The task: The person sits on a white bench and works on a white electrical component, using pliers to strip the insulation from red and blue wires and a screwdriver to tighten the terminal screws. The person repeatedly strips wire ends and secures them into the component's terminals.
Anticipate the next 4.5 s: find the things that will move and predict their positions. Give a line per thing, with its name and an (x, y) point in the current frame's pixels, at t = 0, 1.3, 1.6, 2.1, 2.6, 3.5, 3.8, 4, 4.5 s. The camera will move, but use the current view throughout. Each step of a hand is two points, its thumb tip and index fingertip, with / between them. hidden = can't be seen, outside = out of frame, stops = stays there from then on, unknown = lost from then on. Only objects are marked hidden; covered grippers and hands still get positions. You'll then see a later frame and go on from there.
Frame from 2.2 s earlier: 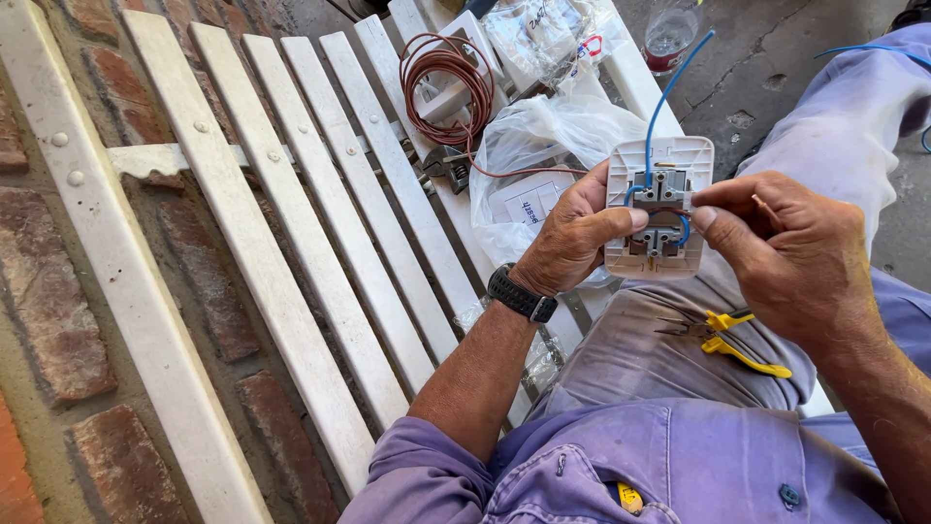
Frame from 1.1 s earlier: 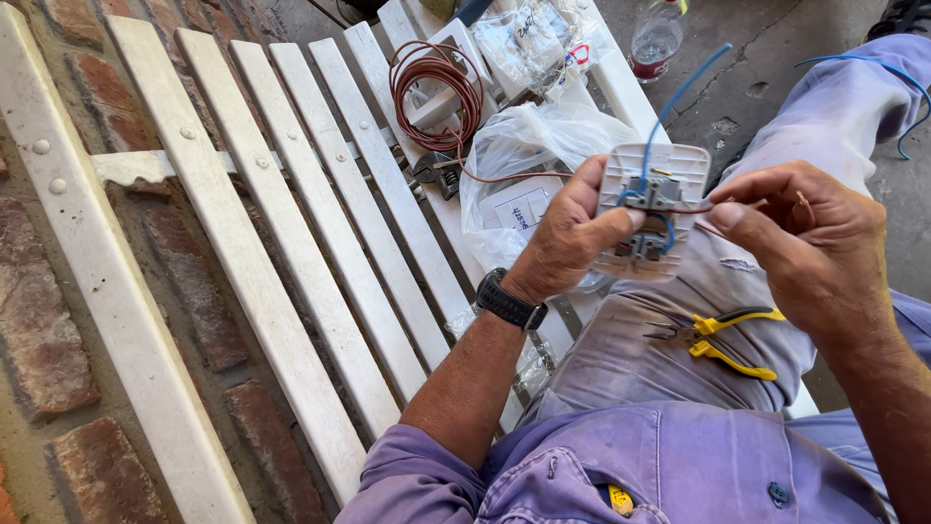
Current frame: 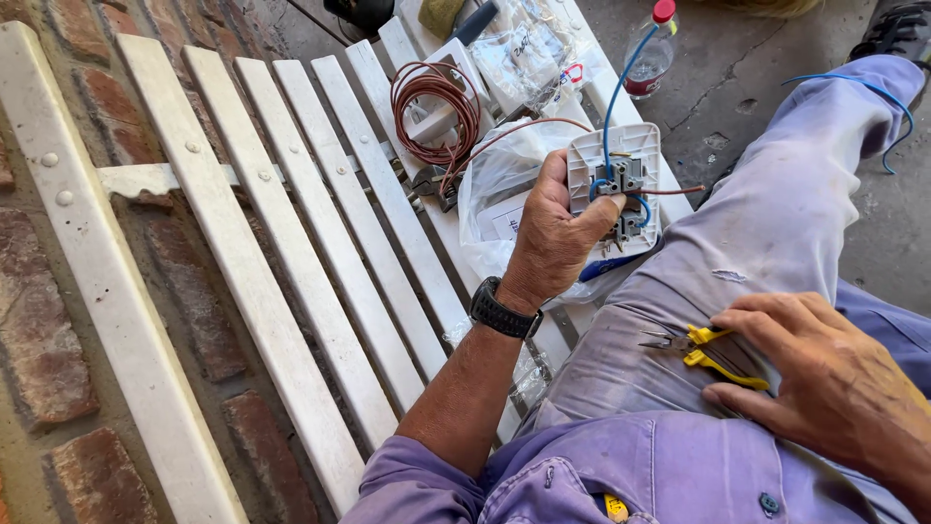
white electrical socket plate with wires: (617, 192) (699, 249) (699, 254) (698, 249) (704, 249) (701, 250) (706, 254) stops
yellow-handled needle-nose pliers: (701, 348) (701, 348) (701, 348) (701, 348) (701, 348) (834, 312) (836, 286) (857, 269) (845, 264)
left hand: (620, 197)/(608, 161) (702, 252)/(706, 209) (701, 255)/(705, 213) (697, 252)/(706, 208) (704, 255)/(706, 209) (699, 243)/(700, 224) (708, 248)/(696, 230) (710, 250)/(693, 234) (713, 256)/(691, 237)
right hand: (709, 392)/(718, 322) (740, 239)/(721, 234) (743, 237)/(720, 233) (756, 231)/(741, 208) (756, 248)/(763, 235) (831, 343)/(792, 345) (825, 319)/(809, 307) (844, 293)/(862, 285) (836, 278)/(864, 272)

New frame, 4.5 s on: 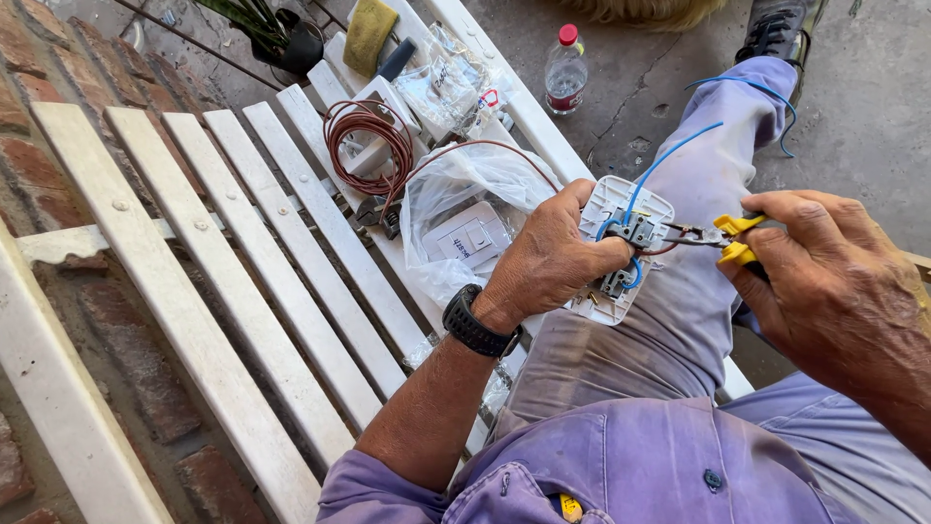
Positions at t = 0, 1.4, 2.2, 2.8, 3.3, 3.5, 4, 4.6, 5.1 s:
white electrical socket plate with wires: (621, 247) (645, 248) (652, 257) (673, 260) (708, 255) (708, 253) (692, 258) (682, 250) (683, 217)
yellow-handled needle-nose pliers: (733, 240) (743, 265) (790, 254) (800, 263) (836, 229) (861, 224) (828, 249) (763, 256) (760, 254)
left hand: (621, 247)/(600, 233) (644, 256)/(638, 225) (647, 259)/(639, 238) (682, 274)/(664, 238) (725, 283)/(732, 255) (732, 276)/(746, 252) (737, 250)/(737, 237) (727, 238)/(736, 231) (717, 239)/(729, 230)
right hand: (727, 253)/(748, 245) (701, 275)/(746, 283) (749, 257)/(737, 270) (712, 277)/(736, 268) (741, 253)/(754, 246) (759, 248)/(772, 242) (791, 261)/(776, 241) (739, 274)/(717, 273) (737, 268)/(736, 260)

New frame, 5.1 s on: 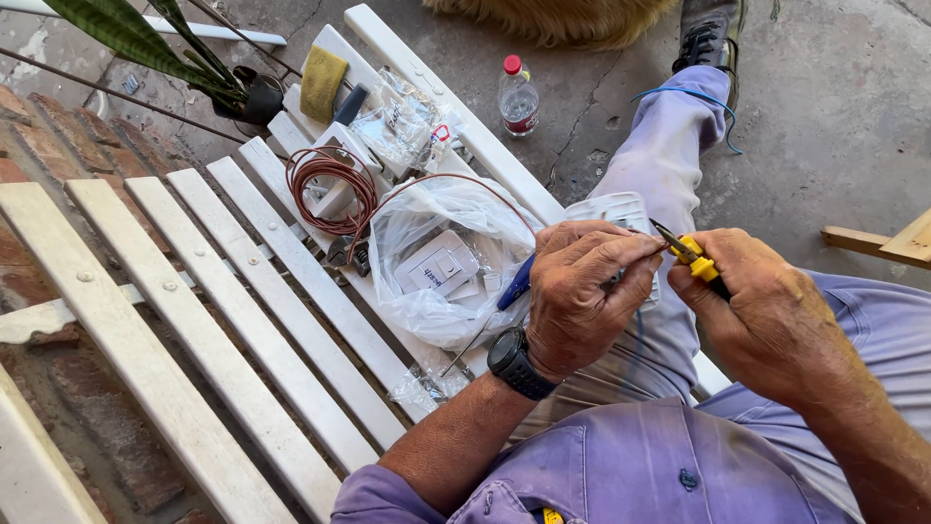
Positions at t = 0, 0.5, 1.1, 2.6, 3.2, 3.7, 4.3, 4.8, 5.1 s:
white electrical socket plate with wires: (618, 233) (632, 229) (645, 248) (621, 326) (627, 286) (601, 208) (657, 229) (412, 293) (404, 310)
yellow-handled needle-nose pliers: (695, 259) (687, 261) (682, 267) (688, 269) (687, 255) (701, 249) (741, 211) (667, 195) (773, 150)
left hand: (652, 250)/(659, 242) (653, 257)/(648, 247) (651, 261)/(650, 251) (641, 276)/(654, 275) (653, 245)/(658, 240) (686, 251)/(669, 240) (692, 275)/(635, 270) (382, 308)/(384, 291) (375, 317)/(356, 312)
right hand: (679, 273)/(680, 266) (668, 283)/(683, 252) (666, 290)/(681, 257) (692, 279)/(708, 259) (672, 273)/(698, 268) (683, 289)/(687, 273) (712, 264)/(708, 234) (646, 218)/(651, 193) (746, 177)/(765, 158)

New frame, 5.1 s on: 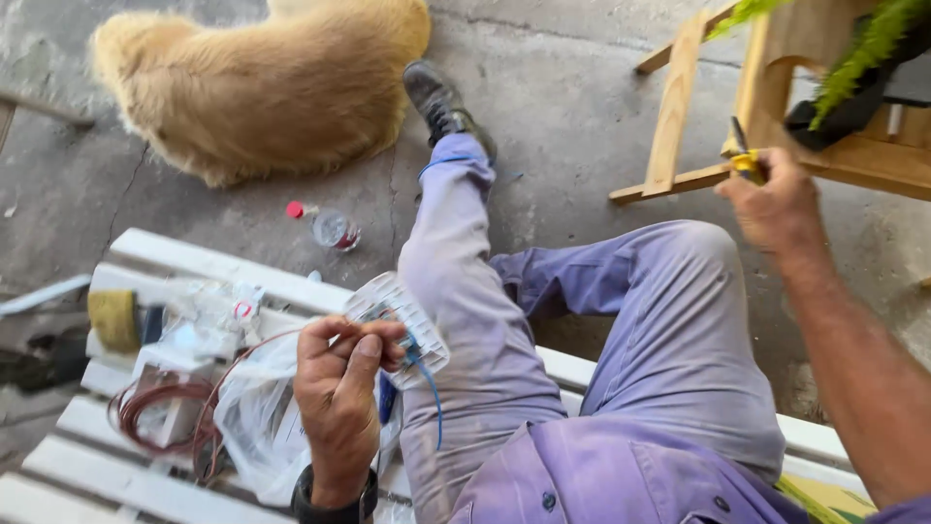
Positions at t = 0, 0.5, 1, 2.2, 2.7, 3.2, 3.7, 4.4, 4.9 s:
white electrical socket plate with wires: (402, 326) (536, 203) (569, 225) (576, 229) (579, 227) (583, 245) (568, 236) (591, 250) (566, 237)
yellow-handled needle-nose pliers: (746, 163) (630, 362) (593, 370) stops
left hand: (375, 334)/(357, 330) (525, 193)/(512, 189) (562, 228)/(566, 216) (600, 255)/(597, 250) (600, 254)/(604, 250) (595, 256)/(597, 258) (593, 258)/(596, 257) (588, 246)/(589, 233) (588, 226)/(587, 222)
right hand: (725, 189)/(744, 171) (623, 380)/(605, 337) (631, 281)/(638, 250) (624, 266)/(633, 240) (644, 249)/(647, 265) (625, 256)/(627, 254) (635, 254)/(641, 256) (659, 225)/(648, 247) (583, 237)/(606, 236)

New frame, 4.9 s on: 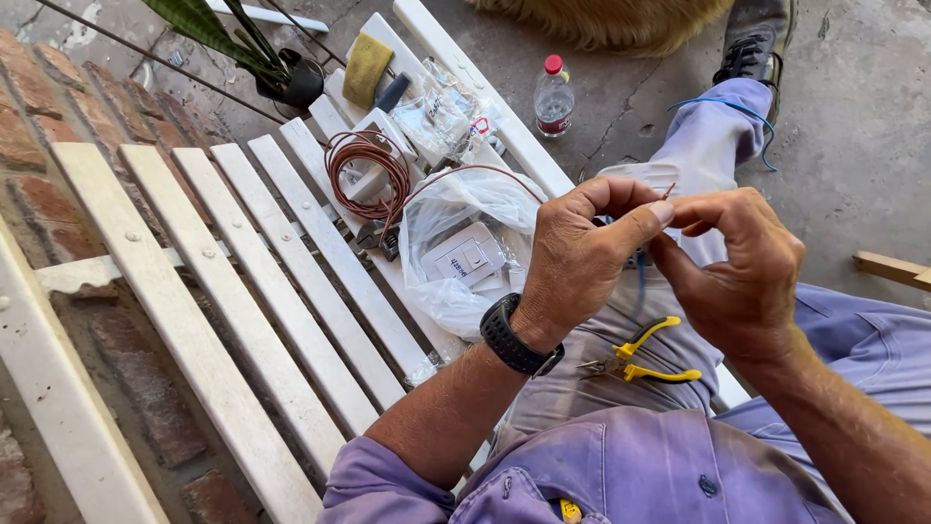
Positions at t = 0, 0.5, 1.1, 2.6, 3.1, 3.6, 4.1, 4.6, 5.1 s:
white electrical socket plate with wires: (637, 218) (642, 230) (662, 239) (667, 246) (679, 251) (691, 254) (694, 260) (703, 270) (704, 266)
left hand: (665, 210)/(662, 206) (585, 194)/(611, 192) (626, 224)/(635, 215) (646, 245)/(691, 247) (662, 253)/(691, 265) (678, 259)/(714, 255) (681, 265)/(713, 261) (684, 272)/(705, 277) (683, 268)/(720, 270)
right hand: (649, 222)/(677, 223) (677, 218)/(730, 198) (717, 216)/(727, 210) (702, 256)/(705, 248) (731, 259)/(722, 255) (737, 252)/(757, 245) (747, 248)/(748, 242) (758, 267)/(748, 263) (758, 266)/(774, 249)

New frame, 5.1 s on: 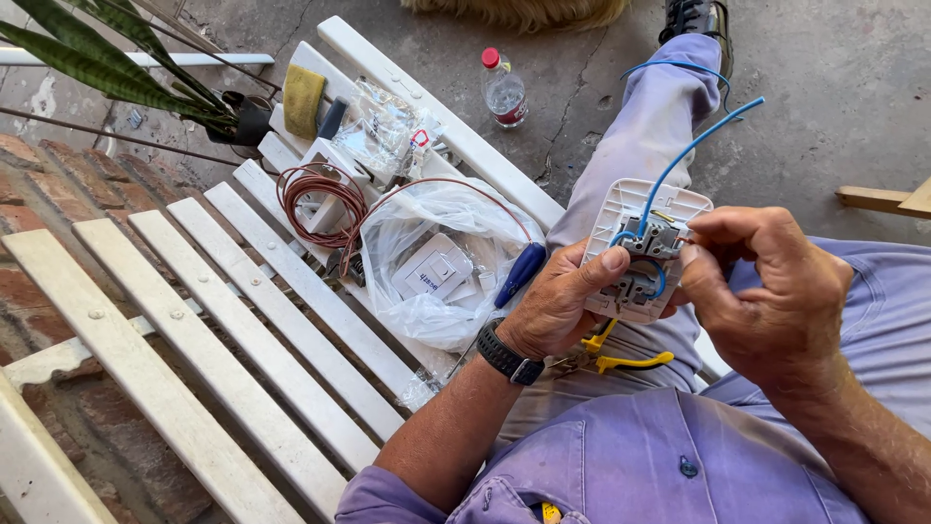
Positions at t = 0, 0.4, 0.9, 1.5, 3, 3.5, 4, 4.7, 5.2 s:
white electrical socket plate with wires: (644, 250) (637, 245) (608, 224) (551, 204) (559, 207) (574, 212) (582, 216) (577, 222) (576, 225)
yellow-handled needle-nose pliers: (601, 352) (601, 352) (601, 352) (640, 343) (667, 256) (684, 242) (683, 253) (667, 260) (662, 259)
left hand: (620, 257)/(663, 250) (618, 247)/(660, 244) (594, 226)/(639, 211) (536, 211)/(581, 186) (551, 225)/(580, 187) (581, 239)/(593, 204) (585, 249)/(600, 205) (581, 257)/(598, 213) (580, 257)/(597, 217)
right hand: (697, 242)/(707, 223) (687, 242)/(683, 232) (672, 300)/(677, 278) (661, 359)/(648, 353) (668, 265)/(669, 307) (681, 248)/(685, 288) (679, 274)/(714, 293) (662, 285)/(710, 293) (661, 284)/(706, 289)

